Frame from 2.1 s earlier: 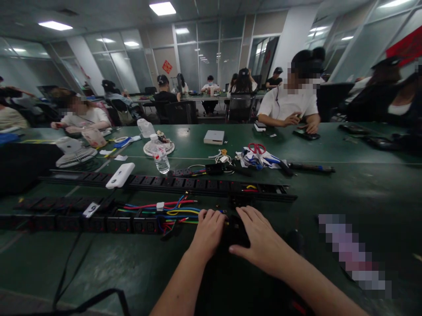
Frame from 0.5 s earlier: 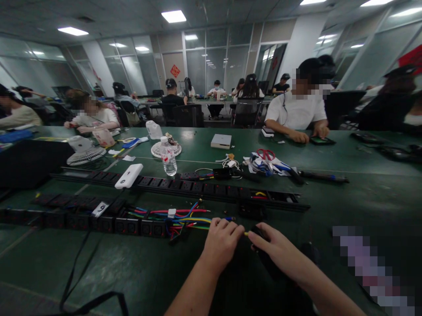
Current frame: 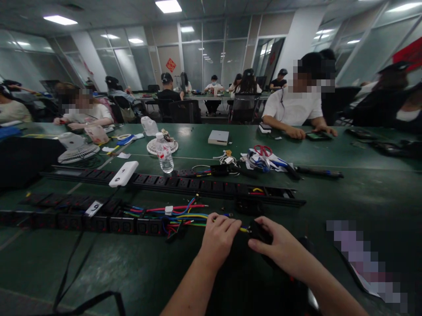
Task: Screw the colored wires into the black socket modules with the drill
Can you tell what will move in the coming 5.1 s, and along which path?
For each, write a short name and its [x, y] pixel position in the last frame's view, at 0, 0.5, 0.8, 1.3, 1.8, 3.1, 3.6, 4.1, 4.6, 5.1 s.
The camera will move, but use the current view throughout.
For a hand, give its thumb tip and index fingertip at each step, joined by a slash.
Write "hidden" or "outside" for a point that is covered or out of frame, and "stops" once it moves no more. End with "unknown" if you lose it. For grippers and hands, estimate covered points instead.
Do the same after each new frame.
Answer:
black socket module: [260, 233] [258, 240] [256, 238] [255, 237] [253, 238] [253, 236] [252, 239] [257, 240] stops
left hand: [238, 228]/[241, 222] [241, 234]/[242, 232] [243, 234]/[246, 230] [243, 235]/[245, 235] [241, 235]/[244, 234] [240, 234]/[243, 234] [240, 236]/[243, 236] [241, 233]/[244, 234] [242, 236]/[246, 234] [238, 233]/[238, 235]
right hand: [248, 239]/[249, 225] [249, 241]/[250, 232] [245, 238]/[248, 225] [243, 236]/[248, 234] [244, 246]/[247, 236] [241, 238]/[246, 238] [241, 246]/[245, 240] [243, 241]/[248, 235] [246, 246]/[250, 239] [247, 249]/[251, 234]

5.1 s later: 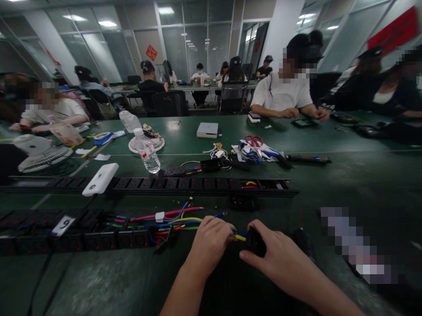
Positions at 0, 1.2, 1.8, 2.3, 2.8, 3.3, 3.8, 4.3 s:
black socket module: [255, 243] [258, 249] [263, 246] [260, 248] [265, 248] [262, 256] [257, 259] [264, 260]
yellow and blue wire bundle: [194, 222] [194, 224] [196, 224] [200, 226] [199, 226] [201, 228] stops
left hand: [234, 235]/[233, 237] [233, 236]/[235, 240] [237, 238]/[241, 238] [244, 245]/[243, 247] [240, 240]/[238, 244] [239, 244]/[243, 245] [239, 252]/[244, 249] [244, 246]/[248, 248]
right hand: [244, 252]/[248, 235] [247, 263]/[248, 240] [255, 261]/[251, 240] [251, 259]/[251, 240] [260, 266]/[254, 240] [261, 270]/[258, 249] [255, 279]/[251, 246] [272, 260]/[265, 255]

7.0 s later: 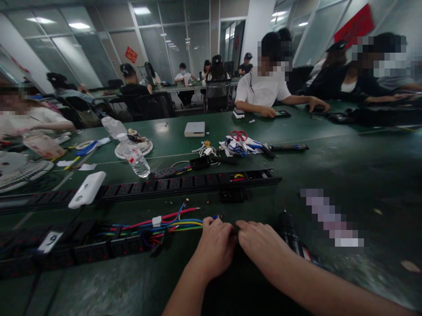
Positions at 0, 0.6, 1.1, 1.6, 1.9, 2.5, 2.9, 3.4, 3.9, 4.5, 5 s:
black socket module: [237, 237] [238, 240] [239, 242] [245, 246] [249, 248] [243, 243] [244, 245] [242, 246] [242, 247] [248, 245] [254, 243]

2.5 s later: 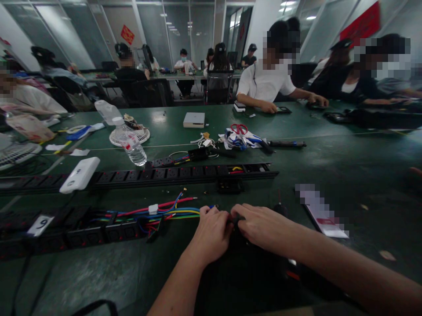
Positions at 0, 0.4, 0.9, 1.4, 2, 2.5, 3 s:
black socket module: [239, 232] [239, 233] [237, 234] [237, 235] [244, 233] [250, 232] [265, 230]
left hand: [229, 224]/[232, 224] [229, 224]/[232, 226] [229, 225]/[232, 226] [230, 224]/[232, 227] [230, 222]/[232, 226] [230, 217]/[232, 225] [230, 215]/[232, 222]
right hand: [245, 232]/[242, 232] [246, 231]/[244, 232] [243, 229]/[243, 231] [245, 233]/[245, 234] [246, 253]/[237, 218] [249, 241]/[245, 221] [263, 239]/[259, 220]

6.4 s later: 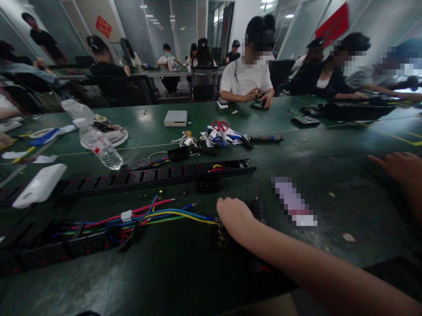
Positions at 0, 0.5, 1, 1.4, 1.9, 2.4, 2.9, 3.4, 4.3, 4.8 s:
black socket module: hidden hidden [225, 237] [223, 242] [228, 239] [249, 238] [232, 229] [229, 226] [219, 231] [221, 230]
yellow and blue wire bundle: [179, 212] [179, 212] [165, 217] [163, 220] [160, 221] [163, 220] [167, 216] stops

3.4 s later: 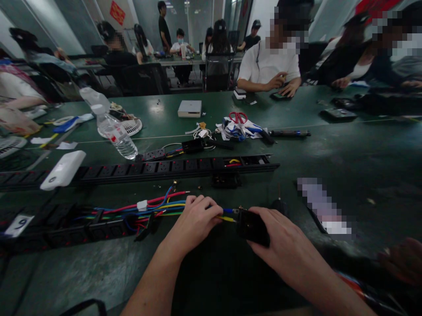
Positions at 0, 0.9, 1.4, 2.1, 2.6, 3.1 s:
black socket module: [253, 227] [241, 231] [243, 230] [245, 240] stops
yellow and blue wire bundle: [179, 205] [181, 206] [181, 208] [183, 210] [186, 212] [186, 212]
small brass screw: hidden hidden hidden [241, 200] [234, 214] [224, 207]
left hand: [218, 218]/[221, 216] [217, 217]/[219, 219] [222, 224]/[226, 219] [225, 218]/[228, 206] [230, 219]/[235, 217] [219, 210]/[226, 207]
right hand: [254, 237]/[247, 213] [247, 240]/[236, 218] [241, 231]/[240, 212] [243, 202]/[239, 201] [235, 217]/[233, 221] unknown

